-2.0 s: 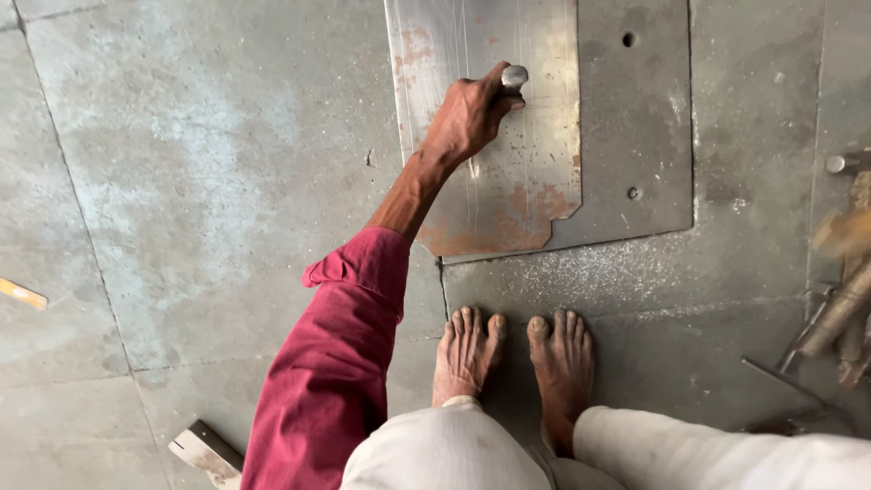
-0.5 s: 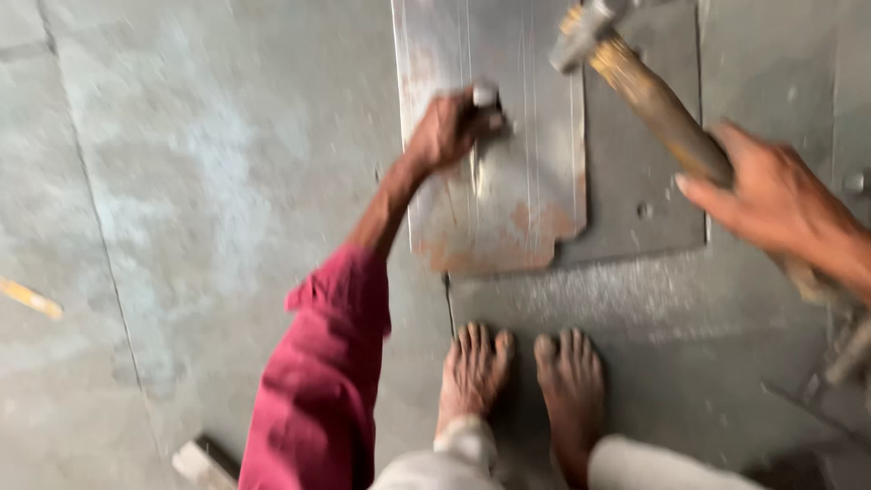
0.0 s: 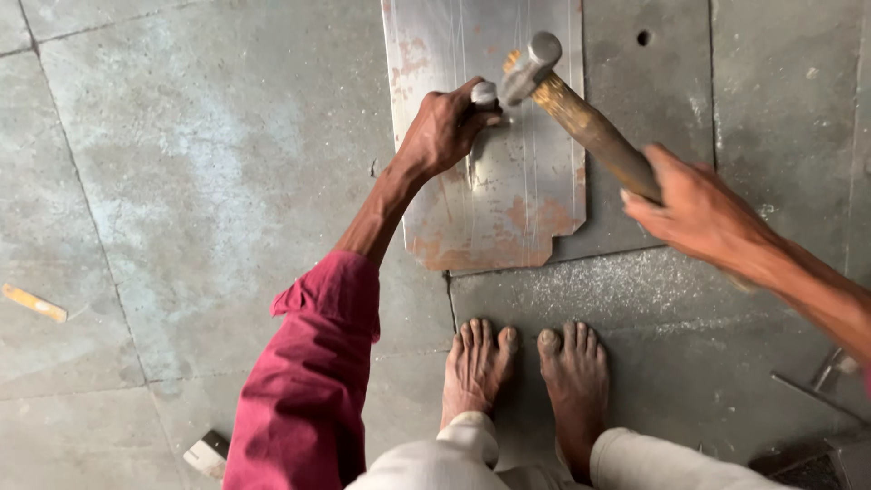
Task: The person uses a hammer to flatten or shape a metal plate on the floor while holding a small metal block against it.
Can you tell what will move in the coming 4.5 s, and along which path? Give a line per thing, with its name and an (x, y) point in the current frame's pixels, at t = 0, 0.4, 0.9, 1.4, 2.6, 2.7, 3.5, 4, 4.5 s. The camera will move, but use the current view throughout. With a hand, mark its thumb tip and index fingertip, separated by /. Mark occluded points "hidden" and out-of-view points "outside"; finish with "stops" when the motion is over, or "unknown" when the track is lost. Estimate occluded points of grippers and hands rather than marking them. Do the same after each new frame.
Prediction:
hammer with wooden handle: (592, 132) (667, 144) (706, 131) hidden hidden hidden (796, 156) (655, 180) hidden
short steel punch block: (485, 101) (492, 79) (503, 69) (533, 94) (510, 73) (512, 79) (529, 88) (494, 74) (504, 86)
left hand: (493, 117)/(492, 100) (510, 94)/(501, 86) (516, 90)/(506, 82) (534, 110)/(524, 95) (518, 96)/(511, 77) (520, 95)/(513, 77) (529, 98)/(517, 85) (508, 93)/(494, 86) (512, 99)/(507, 77)
right hand: (632, 198)/(653, 191) (679, 223)/(698, 207) (692, 200)/(702, 183) (545, 355)/(548, 333) (543, 338)/(547, 330) (541, 334)/(546, 326) (549, 330)/(554, 320) (669, 249)/(689, 232) (544, 336)/(548, 331)

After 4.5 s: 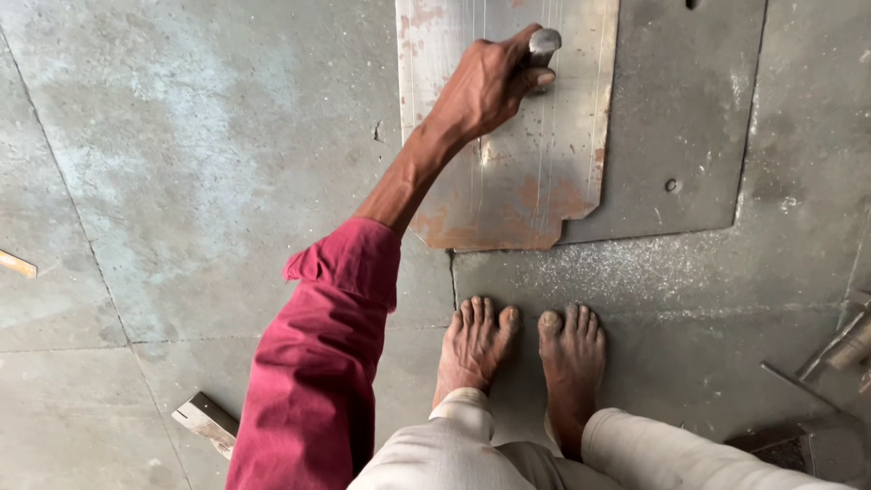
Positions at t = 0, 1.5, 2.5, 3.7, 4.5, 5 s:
hammer with wooden handle: hidden (677, 83) (760, 208) (763, 212) (782, 167) (645, 152)
short steel punch block: (542, 49) (524, 49) (398, 172) (494, 72) (500, 83) (521, 122)
rusty sheet-metal plate with notched corners: (506, 106) (506, 106) (509, 93) (613, 84) stops
left hand: (550, 66)/(546, 39) (524, 75)/(519, 45) (406, 158)/(405, 163) (511, 86)/(502, 71) (516, 98)/(507, 66) (527, 120)/(519, 97)
right hand: (551, 320)/(556, 315) (689, 141)/(715, 132) (599, 189)/(605, 168) (746, 278)/(794, 249) (598, 327)/(606, 308) (656, 229)/(676, 189)

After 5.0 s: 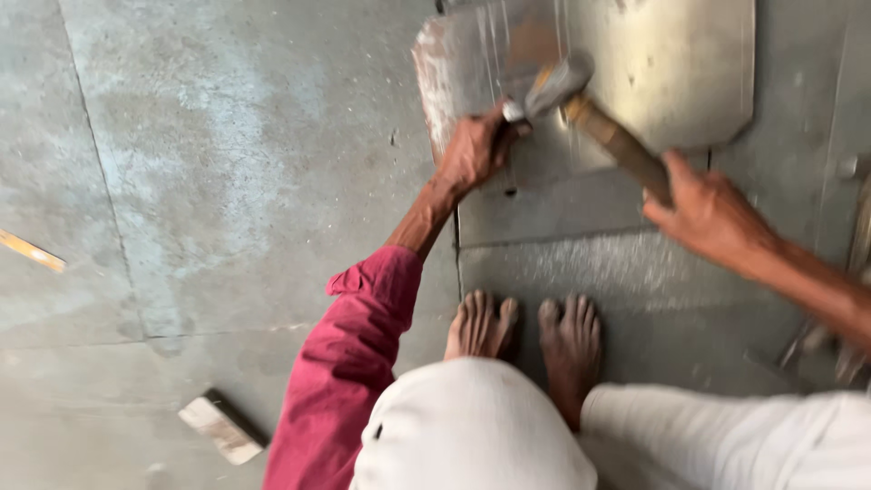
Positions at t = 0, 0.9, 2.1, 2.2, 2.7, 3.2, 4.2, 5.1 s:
hammer with wooden handle: (619, 143) (619, 138) (627, 134) (673, 152) (659, 178) (647, 201) (638, 199) (662, 179)
short steel punch block: (514, 117) (512, 95) (505, 92) (518, 93) (524, 80) (506, 79) (467, 74) (509, 49)
left hand: (520, 115)/(513, 97) (519, 113)/(512, 90) (523, 111)/(518, 82) (519, 103)/(511, 77) (531, 93)/(520, 72) (523, 96)/(512, 77) (494, 78)/(486, 68) (521, 74)/(517, 43)
right hand: (631, 208)/(647, 175) (644, 210)/(665, 174) (650, 215)/(670, 193) (673, 218)/(694, 196) (538, 292)/(559, 264) (657, 264)/(672, 247) (652, 252)/(668, 216) (661, 237)/(673, 231)

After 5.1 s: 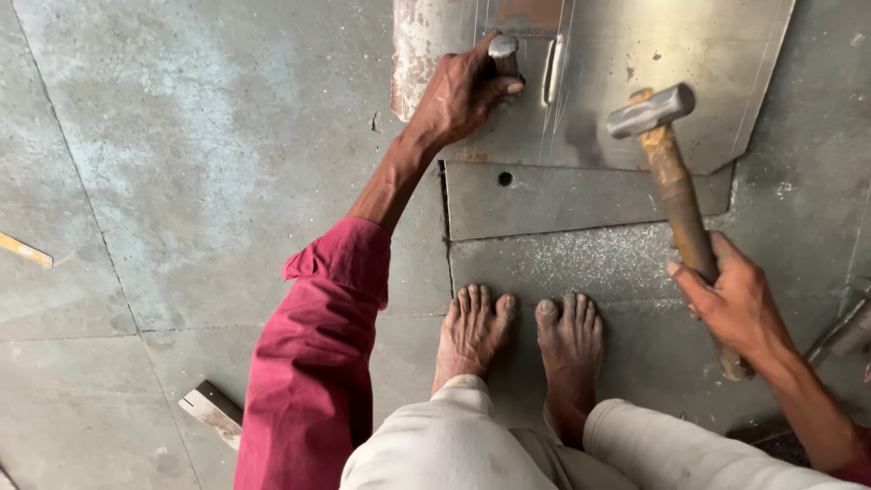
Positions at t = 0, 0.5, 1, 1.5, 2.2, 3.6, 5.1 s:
hammer with wooden handle: (678, 201) (675, 174) (671, 141) (730, 176) (671, 151) (742, 200) outside
short steel punch block: (504, 57) (518, 61) (508, 99) (520, 47) (528, 83) (550, 61) (564, 64)
left hand: (518, 85)/(512, 49) (523, 85)/(513, 41) (521, 113)/(518, 86) (534, 71)/(529, 47) (530, 102)/(524, 69) (554, 86)/(542, 46) (571, 87)/(557, 47)
right hand: (674, 267)/(689, 259) (554, 330)/(555, 303) (676, 237)/(695, 215) (571, 325)/(572, 290) (685, 254)/(699, 235) (574, 317)/(582, 290) (549, 315)/(555, 296)

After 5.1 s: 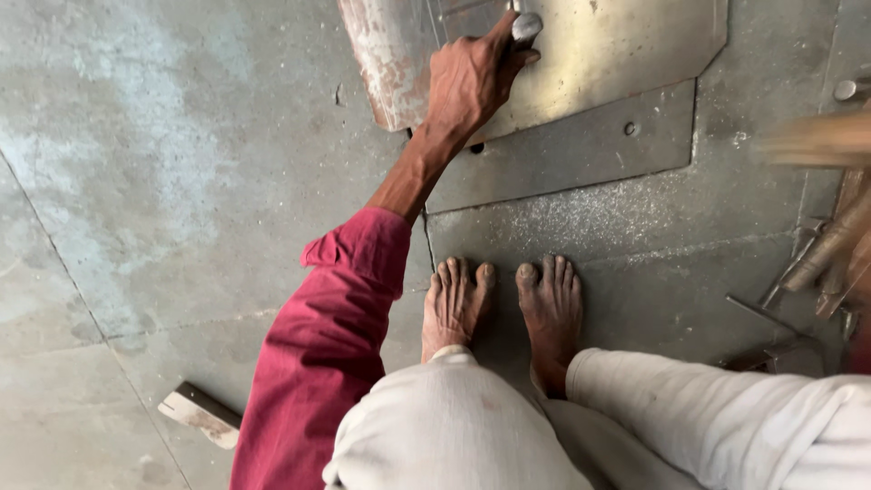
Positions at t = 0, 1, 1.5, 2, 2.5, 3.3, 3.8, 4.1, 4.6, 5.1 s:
hammer with wooden handle: (823, 142) (664, 134) (640, 228) (675, 132) (623, 93) (743, 66) (656, 46) (565, 83) (584, 97) (593, 87)
short steel punch block: (524, 31) (543, 43) (435, 32) (504, 39) (497, 57) (451, 63) (454, 67) (468, 78) (483, 87) (454, 59)
rusty sheet-metal plate with notched corners: (551, 44) (551, 44) (539, 32) (524, 33) stops
left hand: (533, 54)/(516, 15) (540, 66)/(527, 32) (443, 30)/(431, 14) (518, 53)/(504, 27) (512, 64)/(503, 39) (467, 72)/(458, 53) (475, 78)/(460, 61) (487, 86)/(469, 67) (497, 87)/(484, 71) (515, 70)/(498, 51)
right hand: (533, 285)/(538, 266) (572, 274)/(581, 260) (645, 280)/(633, 279) (623, 225)/(624, 223) (618, 191)/(641, 171) (528, 261)/(549, 247) (535, 282)/(537, 255) (534, 278)/(534, 254) (530, 280)/(529, 263) (529, 278)/(529, 263)

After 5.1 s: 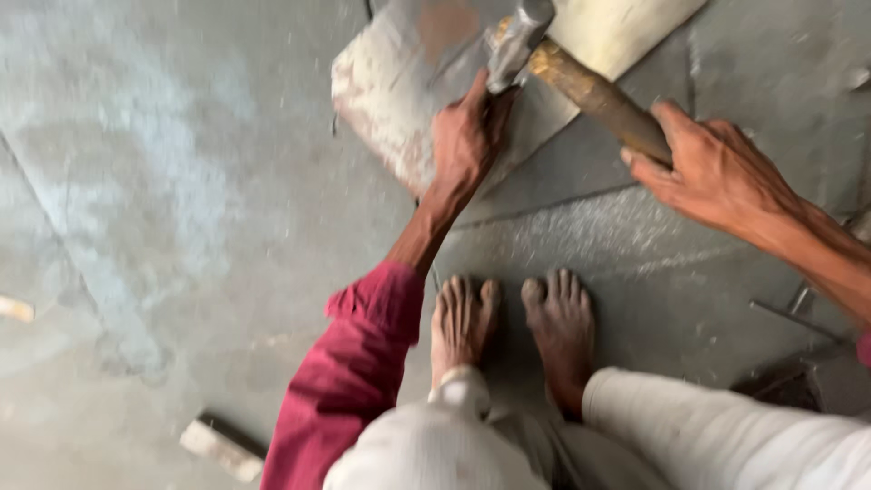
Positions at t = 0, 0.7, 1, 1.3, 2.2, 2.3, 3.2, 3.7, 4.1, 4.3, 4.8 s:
hammer with wooden handle: (599, 101) (661, 225) (649, 126) (645, 115) (709, 114) (693, 130) (625, 90) (624, 205) (624, 207) (625, 200) hidden
short steel punch block: (448, 83) (401, 43) (413, 92) (414, 74) (444, 38) (447, 41) (460, 63) (432, 34) (451, 46) (455, 48) (467, 53)
rusty sheet-metal plate with notched corners: (520, 57) (520, 63) (479, 58) (470, 46) stops
left hand: (513, 90)/(495, 70) (426, 45)/(428, 40) (426, 87)/(416, 75) (409, 70)/(413, 59) (460, 57)/(456, 49) (459, 53)/(457, 43) (476, 84)/(463, 54) (456, 49)/(449, 39) (467, 69)/(459, 39) (467, 73)/(457, 36) (477, 77)/(466, 46)
right hand: (536, 302)/(536, 286) (652, 262)/(663, 258) (558, 268)/(568, 257) (527, 303)/(520, 278) (537, 296)/(539, 284) (537, 294)/(540, 278) (647, 200)/(673, 170) (641, 257)/(660, 244) (636, 258)/(649, 241) (635, 254)/(650, 237) (545, 300)/(546, 288)

